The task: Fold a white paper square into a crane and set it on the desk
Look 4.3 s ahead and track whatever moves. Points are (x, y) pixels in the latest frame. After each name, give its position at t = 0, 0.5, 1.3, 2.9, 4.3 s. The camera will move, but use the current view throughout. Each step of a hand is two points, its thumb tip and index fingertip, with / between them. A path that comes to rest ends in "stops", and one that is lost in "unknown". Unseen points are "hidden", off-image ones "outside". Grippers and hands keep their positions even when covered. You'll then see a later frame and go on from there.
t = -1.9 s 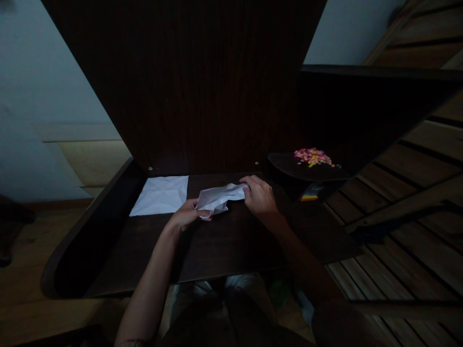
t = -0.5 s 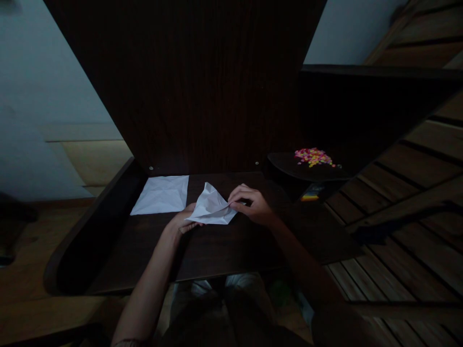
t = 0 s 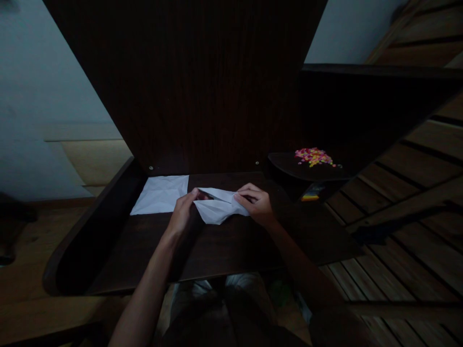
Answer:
creased white paper square: (219, 205) (225, 203) (216, 203) (233, 210) (237, 212)
left hand: (198, 188)/(206, 197) (233, 222)/(231, 219) (229, 224)/(242, 213) (219, 227)/(218, 224) (231, 224)/(235, 216)
right hand: (235, 196)/(234, 197) (240, 194)/(237, 195) (239, 206)/(238, 206) (250, 200)/(253, 204) (239, 202)/(241, 201)

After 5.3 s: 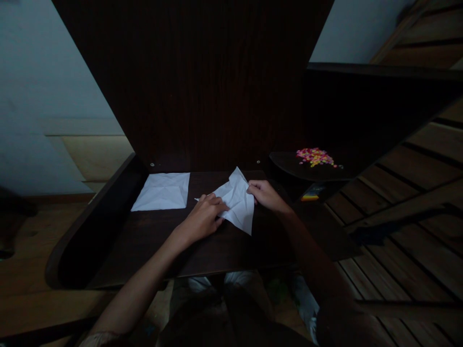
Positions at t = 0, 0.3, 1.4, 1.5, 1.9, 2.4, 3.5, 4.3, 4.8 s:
creased white paper square: (236, 200) (236, 197) (229, 198) (231, 205) (227, 213) (228, 217) (228, 216) (224, 215) (226, 219)
left hand: (222, 217)/(230, 212) (222, 215)/(226, 211) (220, 207)/(216, 211) (218, 205)/(217, 205) (214, 201)/(212, 203) (209, 206)/(207, 203) (223, 214)/(219, 198) (222, 232)/(214, 208) (228, 240)/(227, 213)
right hand: (248, 190)/(251, 196) (248, 189)/(250, 193) (254, 179)/(252, 177) (256, 177)/(248, 181) (243, 190)/(247, 195) (234, 200)/(234, 194) (232, 212)/(237, 195) (231, 210)/(230, 196) (228, 208)/(226, 196)

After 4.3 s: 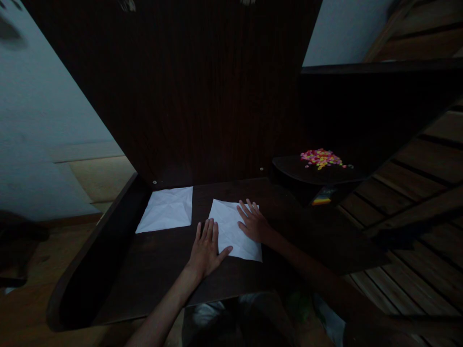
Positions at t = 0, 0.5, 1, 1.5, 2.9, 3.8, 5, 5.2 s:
creased white paper square: (231, 229) (234, 234) (233, 231) (233, 232) (231, 229) (230, 231) (181, 211) (170, 207)
left hand: (230, 249)/(220, 223) (238, 259)/(234, 228) (238, 262)/(234, 230) (239, 266)/(236, 233) (224, 238)/(211, 213) (217, 212)/(206, 201) (174, 185)/(167, 176) (158, 183)/(151, 178)
right hand: (238, 224)/(236, 208) (235, 221)/(231, 208) (234, 227)/(230, 214) (235, 222)/(230, 209) (249, 207)/(246, 206) (247, 212)/(244, 206) (249, 209)/(249, 199) (248, 210)/(247, 200)

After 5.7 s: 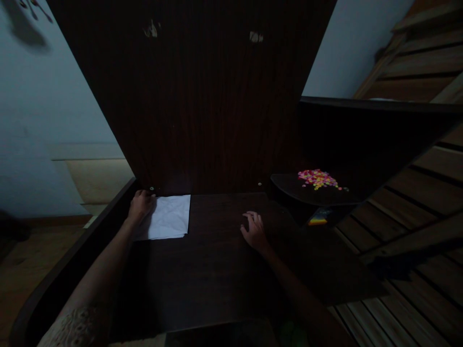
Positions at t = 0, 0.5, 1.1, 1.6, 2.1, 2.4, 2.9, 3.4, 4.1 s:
creased white paper square: (166, 216) (171, 218) (203, 229) (200, 228) (203, 225) (206, 228) (210, 217) (212, 237) (213, 238)
stack of flat white paper squares: (166, 219) (171, 220) (203, 230) (200, 228) (204, 226) (207, 229) (211, 218) (212, 236) (213, 238)
left hand: (155, 197)/(151, 195) (170, 207)/(153, 197) (193, 218)/(185, 214) (191, 217)/(185, 211) (188, 220)/(186, 217) (194, 226)/(192, 222) (200, 232)/(207, 228) (226, 260)/(219, 252) (223, 254)/(210, 227)
right hand: (243, 225)/(241, 216) (243, 225)/(241, 217) (222, 222)/(223, 215) (215, 219)/(216, 216) (220, 221)/(219, 215) (225, 222)/(224, 215) (248, 200)/(244, 197) (219, 228)/(216, 218) (215, 226)/(214, 214)

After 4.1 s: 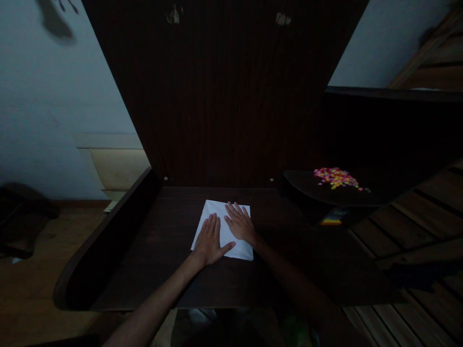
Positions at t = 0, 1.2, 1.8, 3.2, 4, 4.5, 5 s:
creased white paper square: (223, 229) (228, 227) (228, 228) (226, 229) (225, 229) (228, 230) (230, 237)
stack of flat white paper squares: (223, 229) (228, 227) (228, 228) (226, 229) (225, 229) (228, 230) (230, 237)
left hand: (233, 246)/(221, 219) (223, 215)/(218, 204) (219, 212)/(219, 205) (213, 226)/(214, 218) (210, 227)/(214, 220) (214, 226)/(215, 220) (215, 221)/(213, 230)
right hand: (226, 219)/(225, 207) (225, 257)/(222, 233) (238, 275)/(229, 259) (244, 224)/(240, 220) (249, 228)/(245, 227) (256, 227)/(252, 228) (255, 224)/(250, 227)

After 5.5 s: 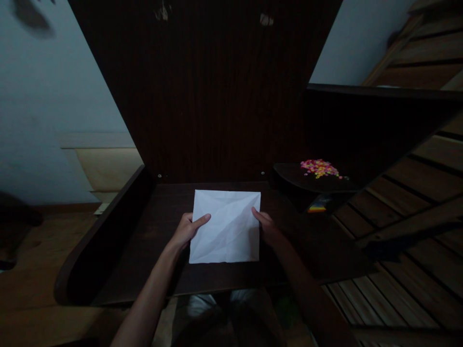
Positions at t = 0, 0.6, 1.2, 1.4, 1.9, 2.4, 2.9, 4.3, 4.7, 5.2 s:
creased white paper square: (226, 226) (226, 232) (230, 227) (228, 226) (216, 192) (214, 220) stops
stack of flat white paper squares: (226, 226) (226, 232) (230, 227) (228, 226) (216, 192) (214, 220) stops
left hand: (211, 217)/(209, 223) (209, 218)/(210, 223) (216, 225)/(215, 220) (214, 224)/(211, 216) (204, 217)/(215, 205) (217, 240)/(224, 230) (233, 256)/(226, 232) (220, 231)/(210, 214) (221, 240)/(208, 217) (212, 241)/(207, 223)
right hand: (250, 208)/(247, 216) (248, 209)/(243, 217) (247, 203)/(240, 208) (247, 205)/(241, 209) (262, 202)/(254, 201) (236, 209)/(231, 205) (212, 217)/(209, 207) (215, 212)/(215, 201) (217, 207)/(222, 195) (216, 203)/(222, 188)

